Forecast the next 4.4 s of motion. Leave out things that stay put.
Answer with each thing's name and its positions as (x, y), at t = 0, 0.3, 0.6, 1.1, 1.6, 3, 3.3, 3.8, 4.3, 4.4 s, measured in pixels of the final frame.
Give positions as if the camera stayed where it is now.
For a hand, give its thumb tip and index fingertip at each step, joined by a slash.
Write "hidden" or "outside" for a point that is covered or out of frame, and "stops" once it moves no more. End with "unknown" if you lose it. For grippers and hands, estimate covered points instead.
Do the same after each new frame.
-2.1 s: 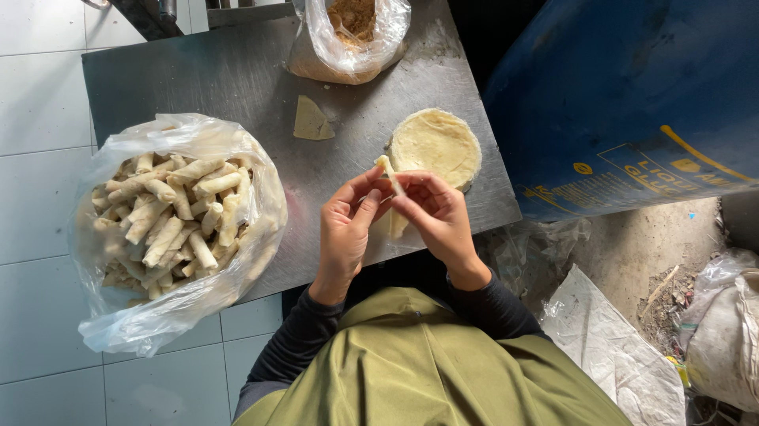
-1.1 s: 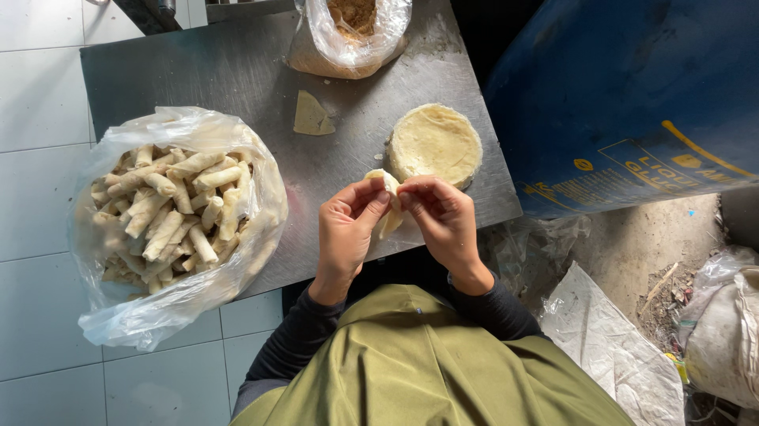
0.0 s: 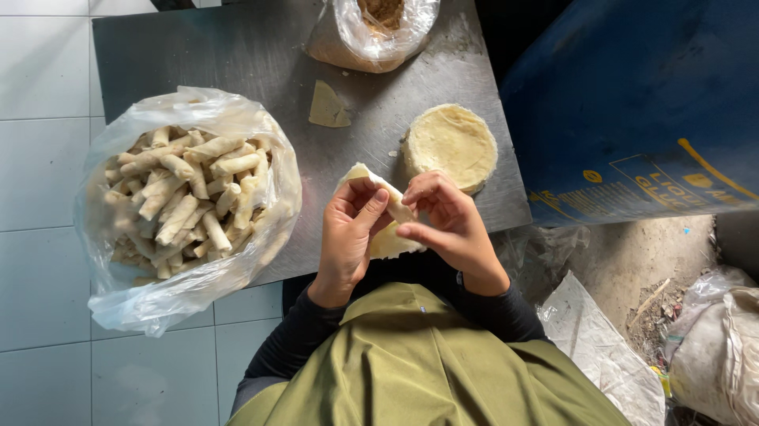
thin round pastry wrapper: (384, 211) (406, 203) (405, 192) (400, 188) (407, 200) (383, 185) (393, 197) (357, 190) (342, 206) (337, 201)
thin round pastry wrapper: hidden hidden hidden hidden hidden (421, 195) (418, 194) (463, 171) (444, 146) (447, 144)
left hand: (380, 193)/(379, 187) (402, 206)/(395, 180) (421, 218)/(402, 191) (371, 189)/(388, 172) (382, 188)/(382, 181) (376, 178)/(370, 170) (410, 209)/(387, 177) (317, 180)/(319, 172) (319, 185)/(322, 178) (323, 184)/(327, 178)
right hand: (400, 229)/(407, 201) (419, 196)/(417, 191) (425, 198)/(420, 194) (429, 191)/(411, 174) (436, 182)/(435, 180) (432, 171)/(430, 168) (440, 171)/(433, 169) (504, 142)/(490, 139) (437, 162)/(431, 155) (435, 172)/(429, 163)

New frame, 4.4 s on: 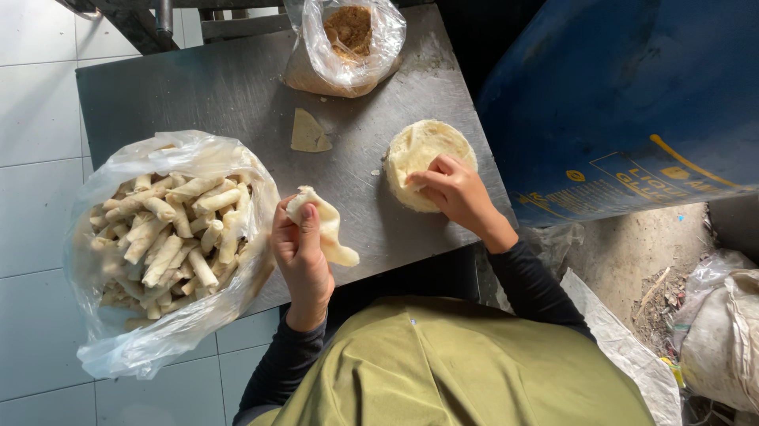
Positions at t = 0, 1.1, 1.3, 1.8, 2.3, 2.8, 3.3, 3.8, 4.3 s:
thin round pastry wrapper: (323, 225) (433, 137) (432, 158) (435, 139) (449, 155) (435, 163) (436, 163) hidden hidden
thin round pastry wrapper: (427, 159) (429, 181) hidden hidden hidden hidden hidden hidden hidden
left hand: (308, 209)/(312, 202) (406, 152)/(412, 157) (393, 180)/(401, 184) (467, 209)/(489, 184) (433, 153)/(430, 125) (418, 137)/(412, 129) (411, 142)/(398, 117) (426, 188)/(440, 160) (430, 197)/(446, 175)
right hand: (420, 186)/(412, 178) (464, 170)/(456, 169) (458, 194)/(445, 190) (432, 213)/(428, 168) (485, 133)/(484, 126) (455, 141)/(459, 139) (469, 68)/(470, 62) outside outside

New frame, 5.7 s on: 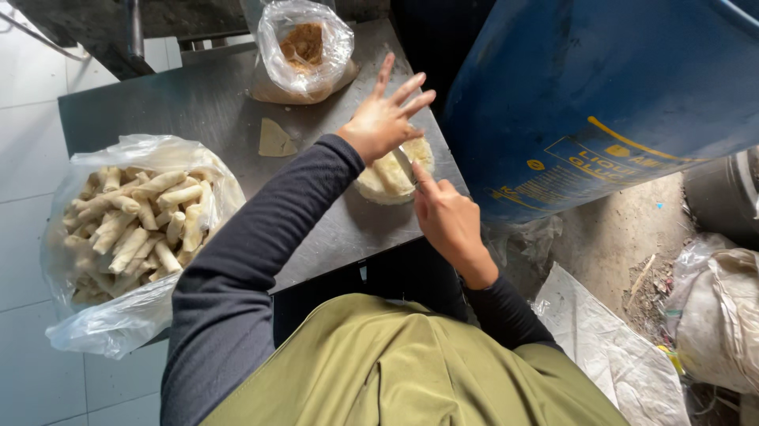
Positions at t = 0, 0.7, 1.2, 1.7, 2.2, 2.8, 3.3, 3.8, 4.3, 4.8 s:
kitchen knife: (407, 163) (400, 168) (397, 160) (404, 174) (394, 158) (402, 177) (402, 183) (404, 185) (397, 170) (387, 152)
left hand: (376, 154)/(421, 132) (357, 175)/(409, 148) (353, 177)/(409, 148) (355, 175)/(411, 145) (353, 178)/(410, 148) (350, 176)/(410, 147) (348, 177)/(405, 147) (348, 176)/(405, 146) (346, 171)/(405, 141) (343, 166)/(401, 141)
right hand: (417, 195)/(416, 161) (409, 199)/(406, 168) (410, 194)/(402, 159) (411, 202)/(401, 170) (405, 188)/(397, 154) (419, 216)/(412, 186) (421, 223)/(413, 195) (419, 223)/(413, 193) (407, 209)/(403, 182) (394, 180)/(390, 150)

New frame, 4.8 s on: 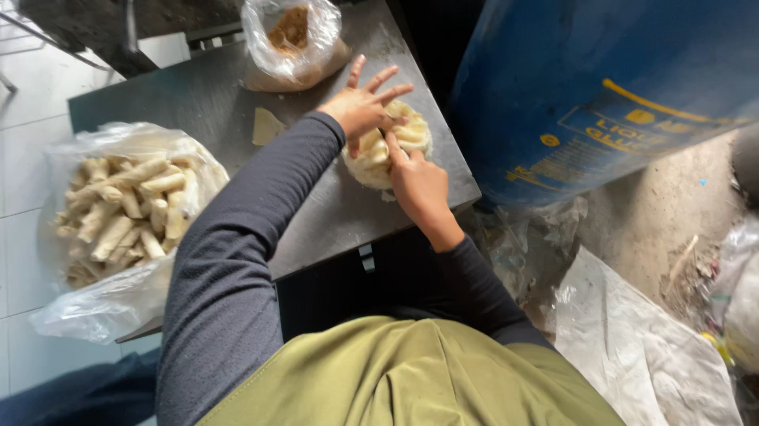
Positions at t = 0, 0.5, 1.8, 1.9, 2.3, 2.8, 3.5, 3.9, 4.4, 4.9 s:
kitchen knife: (387, 135) (406, 172) (391, 148) (387, 142) (409, 183) (451, 125) (392, 50) (373, 64) (367, 59) (367, 59)
left hand: (345, 153)/(403, 123) (345, 154)/(406, 122) (384, 141)/(366, 110) (383, 140)/(365, 109) (382, 140)/(366, 108) (381, 130)/(360, 105) (385, 111)/(360, 99) (374, 141)/(340, 136) (380, 140)/(346, 123) (380, 153)/(350, 144)
right hand: (395, 164)/(389, 133) (427, 219)/(419, 188) (413, 189)/(402, 155) (407, 178)/(395, 144) (431, 228)/(423, 197) (484, 171)/(477, 126) (409, 85)/(415, 68) (377, 85)/(385, 65) (375, 141)/(359, 128) (391, 135)/(361, 128)

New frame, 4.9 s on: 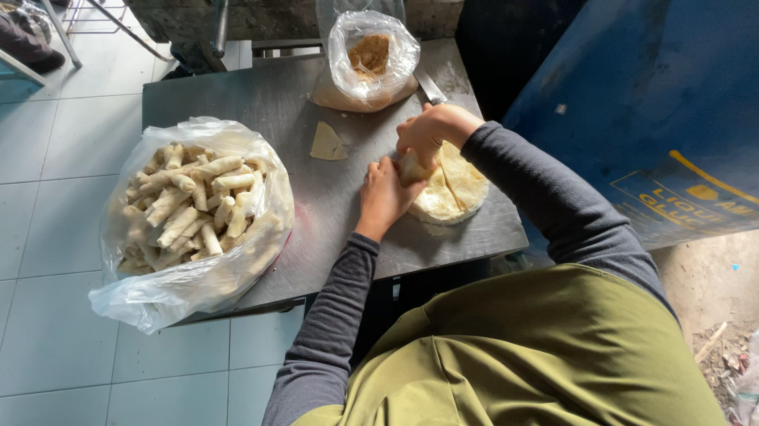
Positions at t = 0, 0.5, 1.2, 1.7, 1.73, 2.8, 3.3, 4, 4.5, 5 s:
kitchen knife: (432, 90) (432, 90) (432, 90) (432, 90) (432, 90) (388, 199) (376, 186) (376, 189) (381, 199) (380, 201)
stack of pastry wrappers: (432, 186) (432, 187) (394, 169) (375, 189) (376, 189) (386, 195) stops
left hand: (426, 184)/(397, 169) (429, 185)/(399, 164) (406, 198)/(392, 167) (362, 195)/(346, 189) (364, 195)/(347, 188) (354, 193)/(402, 159) (348, 204)/(399, 176) stops
right hand: (437, 167)/(407, 155) (441, 175)/(410, 164) (407, 171)/(397, 154) (391, 174)/(403, 167) (395, 165)/(408, 155) (403, 228)/(394, 194) (391, 221)/(380, 188) (388, 225)/(379, 194) (391, 225)/(380, 196) (393, 237)/(384, 203)

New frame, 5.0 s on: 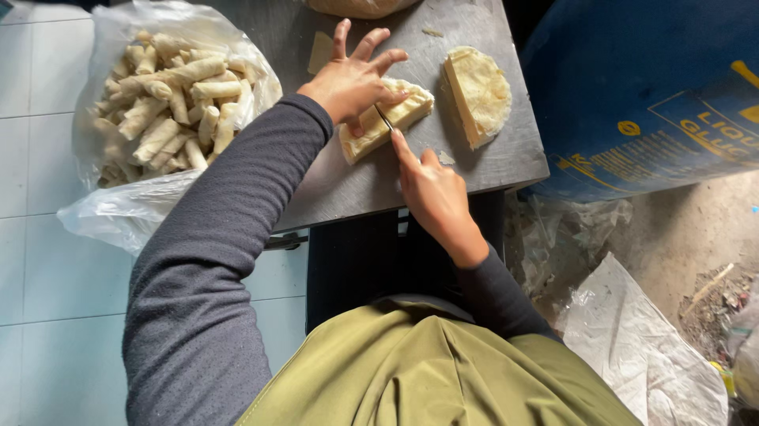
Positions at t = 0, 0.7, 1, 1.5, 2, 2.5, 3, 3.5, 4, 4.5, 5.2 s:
kitchen knife: (388, 123) (544, 95) (525, 78) (543, 73) (579, 7) (507, 6) (490, 36) (467, 51) (463, 60) (464, 46) (483, 112)
half-round stack of pastry wrappers: (478, 96) (476, 100) (476, 98) (491, 92) (540, 35) (455, 48) (463, 49) stops
left hand: (349, 138)/(405, 101) (477, 82)/(463, 45) (470, 94)/(458, 70) (480, 89)/(483, 67) (526, 29)/(521, 0) (440, 56)/(420, 48) (444, 37)/(498, 3) (419, 65)/(474, 53) (421, 71)/(475, 58) (422, 72)/(472, 61) (446, 36)/(483, 38)
right hand: (401, 168)/(392, 129) (502, 129)/(515, 135) (482, 120)/(501, 121) (487, 118)/(508, 111) (525, 76)/(530, 58) (480, 44)/(495, 39) (487, 92)/(496, 53) (459, 115)/(469, 75) (452, 120)/(464, 74) (450, 101)/(467, 56) (497, 172)/(494, 133)

